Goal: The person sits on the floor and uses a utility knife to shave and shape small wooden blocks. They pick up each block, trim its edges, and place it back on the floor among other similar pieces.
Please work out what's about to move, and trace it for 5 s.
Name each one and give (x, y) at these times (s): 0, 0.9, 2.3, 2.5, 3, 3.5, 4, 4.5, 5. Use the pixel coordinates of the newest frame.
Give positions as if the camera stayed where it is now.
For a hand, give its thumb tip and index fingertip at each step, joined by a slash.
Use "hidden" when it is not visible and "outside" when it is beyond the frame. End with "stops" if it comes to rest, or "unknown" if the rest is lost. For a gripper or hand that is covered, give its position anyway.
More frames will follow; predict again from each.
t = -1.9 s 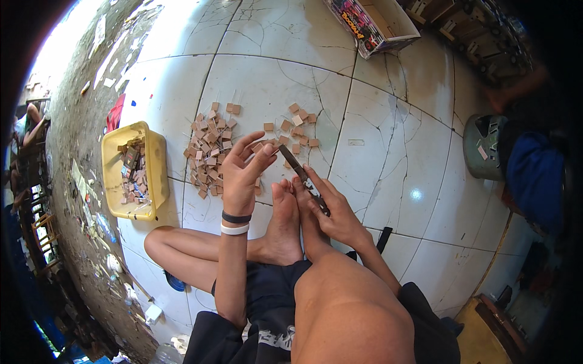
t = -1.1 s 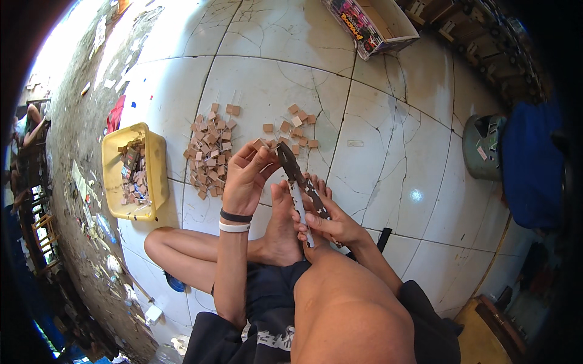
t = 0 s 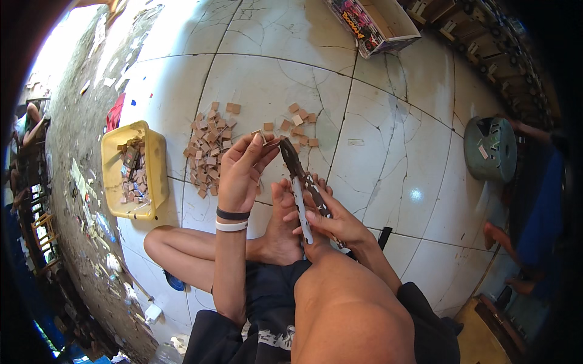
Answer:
metal pliers with worn white handles: (302, 180) (297, 183) (300, 181) (299, 181) (340, 165) (342, 163) (336, 163) (318, 161) (306, 172)
small wooden block with wire: (259, 136) (257, 142) (269, 144) stops
small wooden block with wire: (236, 109) (236, 109) (236, 109) (236, 109) (236, 109) (237, 109) (238, 110) (250, 126) (275, 143)
left hand: (255, 138)/(266, 135) (259, 147)/(266, 138) (267, 148)/(269, 143) (269, 150)/(272, 145) (281, 139)/(280, 140) (237, 108)/(232, 103) (240, 114)/(237, 109) (258, 128)/(255, 119) (278, 144)/(274, 135)
right hand: (303, 211)/(300, 181) (307, 217)/(292, 190) (305, 214)/(296, 188) (299, 217)/(290, 203) (327, 184)/(327, 181) (330, 180)/(328, 177) (324, 185)/(324, 180) (315, 192)/(318, 166) (306, 204)/(309, 174)

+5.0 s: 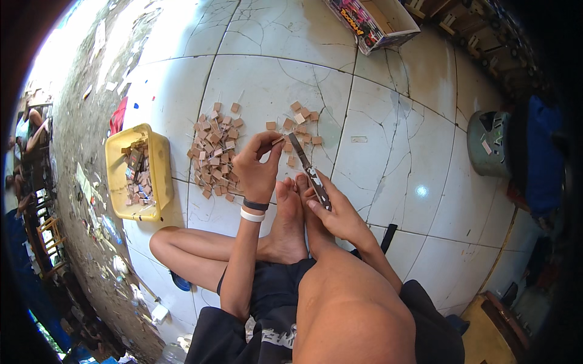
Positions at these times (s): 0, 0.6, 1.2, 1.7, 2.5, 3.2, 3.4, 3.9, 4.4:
metal pliers with worn white handles: (310, 170) (308, 171) (304, 175) (294, 169) (301, 173) stops
small wooden block with wire: (276, 142) (276, 143) (275, 137) (264, 138) (263, 139) (261, 139) (260, 139) (261, 140) (260, 144)
left hand: (280, 143)/(276, 134) (279, 145)/(277, 135) (277, 140)/(273, 132) (265, 140)/(260, 133) (264, 139)/(264, 135) (262, 141)/(264, 137) (261, 141)/(263, 137) (262, 142)/(264, 137) (272, 140)/(274, 132)
right hand: (310, 203)/(312, 172) (307, 205)/(310, 172) (302, 207)/(303, 174) (304, 195)/(300, 153) (305, 201)/(306, 162) (311, 200)/(310, 160) (311, 201)/(310, 161) stops

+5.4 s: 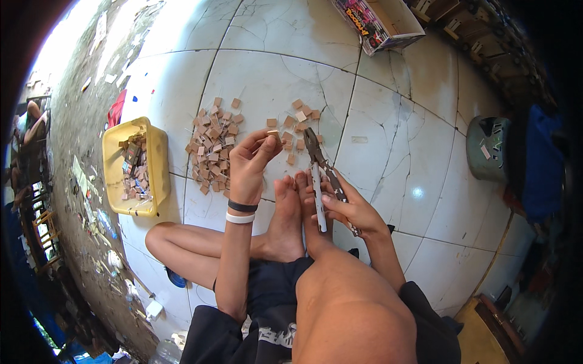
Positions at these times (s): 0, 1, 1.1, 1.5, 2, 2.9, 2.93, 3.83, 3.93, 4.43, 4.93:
metal pliers with worn white handles: (322, 167) (318, 174) (326, 167) (339, 165) (328, 159) (308, 170) (308, 170) (295, 171) (293, 169) (310, 165) (305, 172)
small wooden block with wire: (272, 133) (287, 142) (287, 140) stops
small wooden block with wire: (236, 103) (236, 103) (236, 103) (236, 103) (251, 104) (277, 141) (277, 141) (267, 139) (266, 137) (253, 133) (265, 138)
left hand: (270, 139)/(274, 132) (286, 146)/(288, 139) (286, 145)/(287, 139) (265, 127)/(260, 124) (250, 110)/(246, 98) (279, 144)/(280, 135) (279, 144)/(281, 135) (271, 141)/(269, 131) (268, 140)/(266, 131) (251, 135)/(256, 131) (262, 139)/(268, 135)
right hand: (321, 196)/(319, 168) (316, 201)/(315, 192) (323, 191)/(328, 177) (328, 189)/(332, 174) (323, 185)/(328, 165) (309, 198)/(313, 170) (309, 199)/(313, 170) (301, 197)/(303, 160) (302, 196)/(301, 157) (311, 190)/(316, 154) (309, 197)/(310, 158)

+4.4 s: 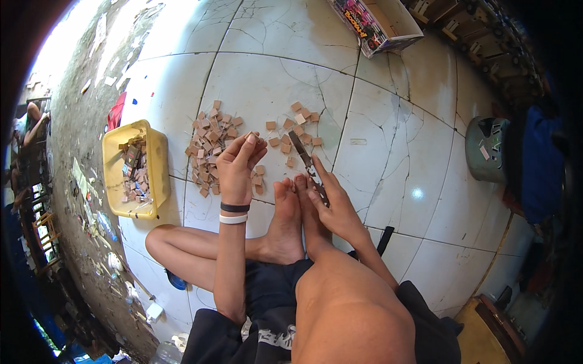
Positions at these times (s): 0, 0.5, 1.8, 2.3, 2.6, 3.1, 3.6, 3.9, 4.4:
metal pliers with worn white handles: (309, 167) (304, 174) (300, 175) (299, 176) (299, 176) (300, 176) (301, 183) (303, 178) (305, 178)
small wooden block with wire: (252, 136) (264, 141) (260, 143) (258, 143) (259, 142) (258, 142) (267, 143) (253, 134) (274, 142)
left hand: (250, 138)/(256, 134) (261, 142)/(267, 138) (269, 146)/(268, 140) (267, 146)/(266, 139) (268, 146)/(267, 140) (267, 141)/(271, 135) (269, 144)/(276, 136) (248, 136)/(256, 133) (274, 145)/(278, 141)
right hand: (311, 192)/(315, 156) (308, 200)/(309, 160) (301, 203)/(305, 165) (301, 205)/(304, 165) (300, 205)/(303, 165) (302, 205)/(304, 166) (310, 217)/(291, 195) (307, 208)/(299, 182) (310, 210)/(301, 181)

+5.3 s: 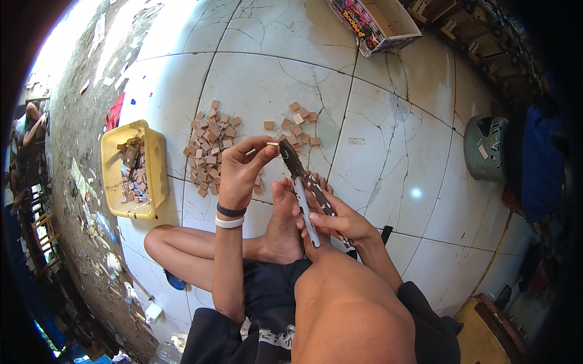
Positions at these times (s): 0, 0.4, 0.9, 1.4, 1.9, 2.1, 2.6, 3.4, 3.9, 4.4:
metal pliers with worn white handles: (302, 177) (303, 181) (331, 165) (332, 161) (312, 165) (303, 170) (303, 169) (302, 170) (302, 169) (293, 168)
small wooden block with wire: (235, 121) (235, 121) (235, 121) (236, 121) (251, 125) (262, 132) (270, 136) stops
left hand: (273, 149)/(275, 141) (276, 151)/(277, 143) (280, 139)/(276, 139) (235, 121)/(230, 111) (248, 125)/(249, 117) (259, 133)/(258, 129) (270, 136)/(268, 134) (271, 136)/(268, 135) (269, 137)/(268, 135) (264, 140)/(259, 131)
right hand: (309, 214)/(298, 186) (302, 217)/(294, 209) (322, 188)/(326, 177) (323, 187)/(326, 177) (308, 194)/(311, 174) (303, 197)/(305, 175) (303, 196)/(306, 170) (299, 196)/(309, 168) (298, 198)/(306, 167) (296, 193)/(302, 155)

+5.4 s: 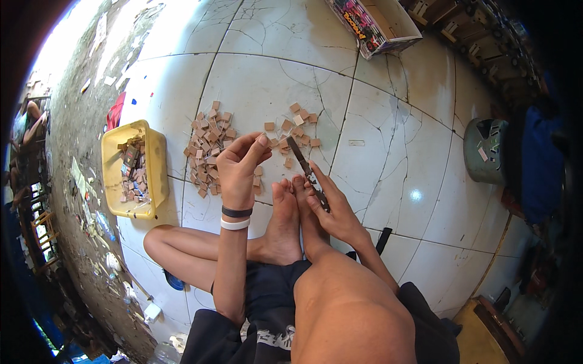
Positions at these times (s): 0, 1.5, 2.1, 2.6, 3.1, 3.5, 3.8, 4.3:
metal pliers with worn white handles: (308, 172) (306, 176) (309, 175) (307, 174) (312, 173) (339, 163) (340, 162) (333, 163)
small wooden block with wire: (261, 137) (273, 133) (282, 142) (282, 141) (278, 144) (278, 136) stops
left hand: (262, 138)/(262, 135) (266, 139)/(271, 134) (278, 147)/(281, 141) (278, 146)/(281, 141) (278, 149)/(279, 142) (272, 142)/(268, 141) (233, 126)/(229, 123) (221, 102)/(218, 100)
right hand: (308, 197)/(312, 161) (311, 208)/(294, 182) (311, 204)/(300, 183) (309, 209)/(297, 187) (309, 197)/(314, 178) (327, 185)/(331, 172) (329, 184)/(330, 175) (321, 185)/(324, 176)

